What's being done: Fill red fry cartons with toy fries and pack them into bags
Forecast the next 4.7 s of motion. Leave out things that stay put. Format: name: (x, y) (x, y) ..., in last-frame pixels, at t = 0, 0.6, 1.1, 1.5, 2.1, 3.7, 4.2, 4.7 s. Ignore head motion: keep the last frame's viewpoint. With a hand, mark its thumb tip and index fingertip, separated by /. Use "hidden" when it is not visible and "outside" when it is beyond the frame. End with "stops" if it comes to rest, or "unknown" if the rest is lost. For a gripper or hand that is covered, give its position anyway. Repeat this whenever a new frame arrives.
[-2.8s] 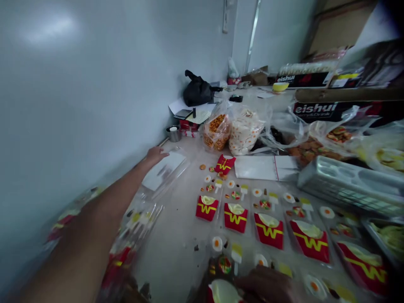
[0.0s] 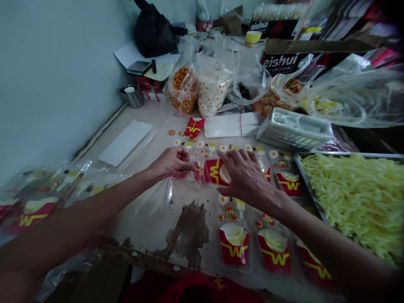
clear tray with red fry carton and toy food: (227, 172) (221, 192) (214, 177) (209, 176) (193, 173) hidden hidden hidden
clear plastic bag: (174, 178) (182, 190) (184, 181) (198, 177) (190, 178) hidden hidden hidden
left hand: (200, 171)/(191, 159) (210, 185)/(214, 181) (199, 182)/(200, 168) (207, 179)/(208, 180) (207, 189)/(211, 192) (190, 182)/(185, 174) (134, 130)/(121, 127) (132, 121)/(128, 120)
right hand: (220, 186)/(218, 154) (215, 208)/(212, 173) (200, 193)/(212, 167) (222, 208)/(228, 180) (216, 192)/(217, 198) (313, 219)/(307, 214) (242, 244)/(235, 241) unknown

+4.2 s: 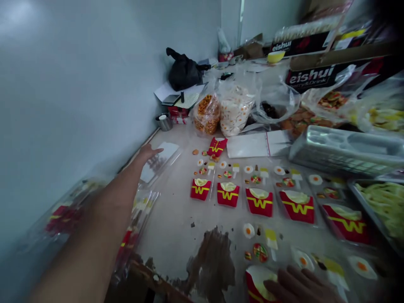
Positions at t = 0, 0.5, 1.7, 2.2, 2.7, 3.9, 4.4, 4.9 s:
clear tray with red fry carton and toy food: (262, 265) hidden (314, 197) (305, 210) (279, 214) (232, 259) (233, 260) (212, 251)
clear plastic bag: hidden (160, 158) (219, 202) (219, 209) (216, 207) (202, 248) (210, 251) (203, 247)
left hand: (163, 150)/(154, 148) (163, 143)/(160, 142) (246, 203)/(232, 196) (246, 214)/(236, 204) (245, 207)/(238, 192) (214, 261)/(214, 234) (216, 250)/(217, 250) (225, 275)/(228, 277)

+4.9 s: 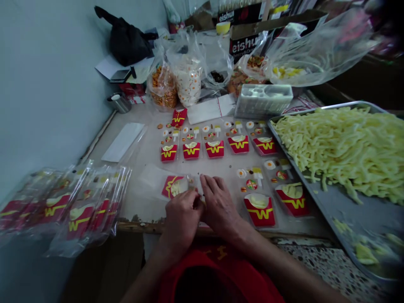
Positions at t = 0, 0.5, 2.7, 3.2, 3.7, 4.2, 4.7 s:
clear tray with red fry carton and toy food: (183, 189) (172, 188) hidden hidden hidden hidden hidden
clear tray with red fry carton and toy food: (169, 145) (169, 145) (173, 157) (174, 160) (230, 157) (244, 167) (236, 168)
white stack of plastic bags: (123, 142) (123, 142) hidden hidden (148, 138) (194, 204) (194, 204)
right hand: (202, 207)/(202, 177) (194, 191)/(201, 198) (175, 150)/(154, 149) (168, 150)/(147, 147) (227, 154)/(203, 134) (245, 166)/(220, 149) (235, 159)/(210, 144)

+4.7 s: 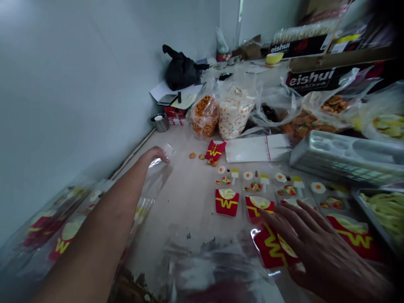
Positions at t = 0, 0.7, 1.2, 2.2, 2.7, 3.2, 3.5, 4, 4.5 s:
clear tray with red fry carton and toy food: (287, 246) outside (340, 275) (290, 257) (262, 266) (260, 266) (240, 278) (228, 268) (221, 263)
clear plastic bag: (158, 173) (198, 282) (208, 298) (206, 261) (200, 254) (201, 255) (200, 248) (194, 230) (204, 252)
left hand: (176, 159)/(169, 155) (212, 251)/(197, 235) (239, 264)/(221, 248) (221, 269)/(213, 249) (224, 246)/(218, 221) (238, 253)/(241, 243) (217, 261)/(226, 242) (200, 260)/(208, 244) (220, 268)/(221, 272)
right hand: (301, 252)/(262, 216) outside/(341, 242) (316, 294)/(333, 226) (274, 267)/(281, 220) (254, 278)/(251, 226) (262, 292)/(240, 231) (227, 298)/(239, 242) outside/(249, 265) outside/(240, 255)

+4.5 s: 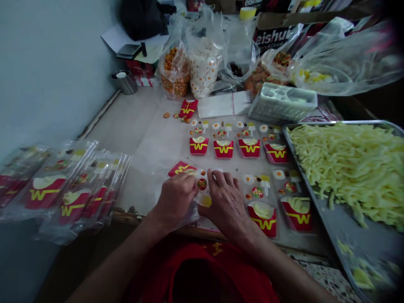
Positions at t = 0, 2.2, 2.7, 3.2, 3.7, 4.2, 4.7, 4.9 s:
clear tray with red fry carton and toy food: (260, 206) (260, 206) (251, 203) (250, 203) (241, 176) (230, 160) (222, 167) (219, 174)
white stack of plastic bags: (193, 210) (193, 210) (199, 202) (195, 200) (190, 202) stops
clear plastic bag: hidden hidden (194, 197) (186, 195) (162, 186) (176, 188) (173, 187) (174, 184)
right hand: (203, 201)/(206, 170) (275, 224)/(271, 223) (265, 237)/(255, 234) (263, 204)/(232, 198) (238, 188)/(232, 154) (228, 173)/(228, 137) (221, 178)/(217, 146) (220, 186)/(211, 157)

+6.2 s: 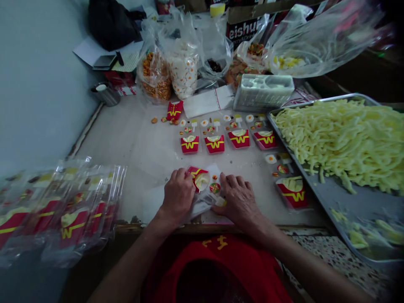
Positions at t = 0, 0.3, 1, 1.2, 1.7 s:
clear tray with red fry carton and toy food: (207, 184) (207, 185) (206, 184) (201, 183) (196, 183)
clear plastic bag: (180, 187) (186, 185) (185, 176) (191, 180) (193, 185)
left hand: (189, 182)/(192, 178) (188, 175)/(189, 171) (207, 180)/(208, 183) (201, 180)/(201, 180) (187, 185)/(187, 189)
right hand: (216, 205)/(220, 177) (215, 204)/(221, 176) (214, 205)/(220, 176) (212, 201)/(226, 164) (219, 188)/(223, 196)

